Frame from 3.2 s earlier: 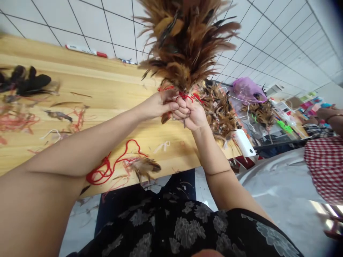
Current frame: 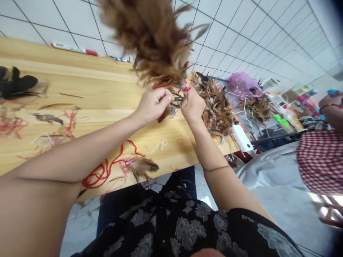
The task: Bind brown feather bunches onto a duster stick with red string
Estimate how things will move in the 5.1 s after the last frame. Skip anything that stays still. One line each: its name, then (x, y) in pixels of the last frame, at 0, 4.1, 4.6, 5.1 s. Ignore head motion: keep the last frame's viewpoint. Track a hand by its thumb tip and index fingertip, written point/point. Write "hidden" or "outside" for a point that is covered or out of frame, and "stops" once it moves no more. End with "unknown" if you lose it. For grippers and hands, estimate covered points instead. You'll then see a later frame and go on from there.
brown feather duster: (153, 39) (172, 55) (165, 46) (139, 39)
left hand: (172, 96)/(169, 101) (186, 98)/(168, 99) (190, 100)/(177, 103) (183, 93)/(179, 100)
right hand: (185, 91)/(181, 94) (170, 98)/(171, 103) (179, 100)/(177, 101) (175, 102)/(171, 98)

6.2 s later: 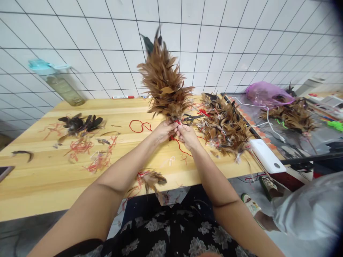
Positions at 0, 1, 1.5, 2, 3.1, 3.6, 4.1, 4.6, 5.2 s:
brown feather duster: (165, 82) (163, 86) (167, 88) (171, 88) hidden hidden (175, 91) (168, 94) (163, 91)
short pink string: hidden hidden hidden hidden hidden (220, 122) (187, 129) (181, 129) (181, 122)
left hand: (181, 124)/(177, 128) (180, 123)/(177, 128) (184, 123)/(179, 129) (184, 123)/(181, 128) (208, 127)/(209, 125) (216, 119)/(218, 120) (184, 125)/(182, 122) (176, 125)/(179, 125) (173, 122)/(178, 122)

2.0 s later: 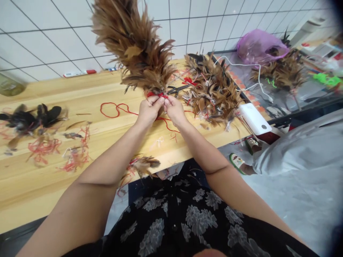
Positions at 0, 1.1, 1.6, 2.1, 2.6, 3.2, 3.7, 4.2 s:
brown feather duster: (137, 46) hidden hidden (144, 51) (135, 57) (123, 50) (151, 19) (162, 33)
short pink string: hidden hidden (209, 90) (170, 103) (165, 104) (161, 97) (160, 92) (172, 94)
left hand: (166, 97)/(164, 103) (194, 97)/(196, 94) (204, 86)/(206, 87) (165, 99)/(162, 95) (157, 101)/(161, 100) (152, 98)/(158, 96) (151, 84)/(144, 80) (167, 102)/(168, 107)

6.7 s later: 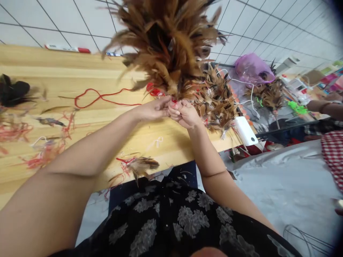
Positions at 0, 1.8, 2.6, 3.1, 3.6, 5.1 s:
brown feather duster: (169, 43) (182, 44) (160, 46) (151, 47) (138, 71) (147, 63)
right hand: (166, 101)/(178, 107) (176, 98)/(181, 103) unknown

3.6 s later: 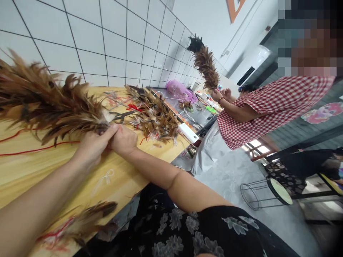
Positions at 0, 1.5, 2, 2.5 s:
brown feather duster: (48, 104) (63, 94) (96, 71) outside
right hand: (109, 129)/(112, 131) (102, 139)/(101, 147) (119, 125)/(119, 131) (114, 123)/(118, 125)

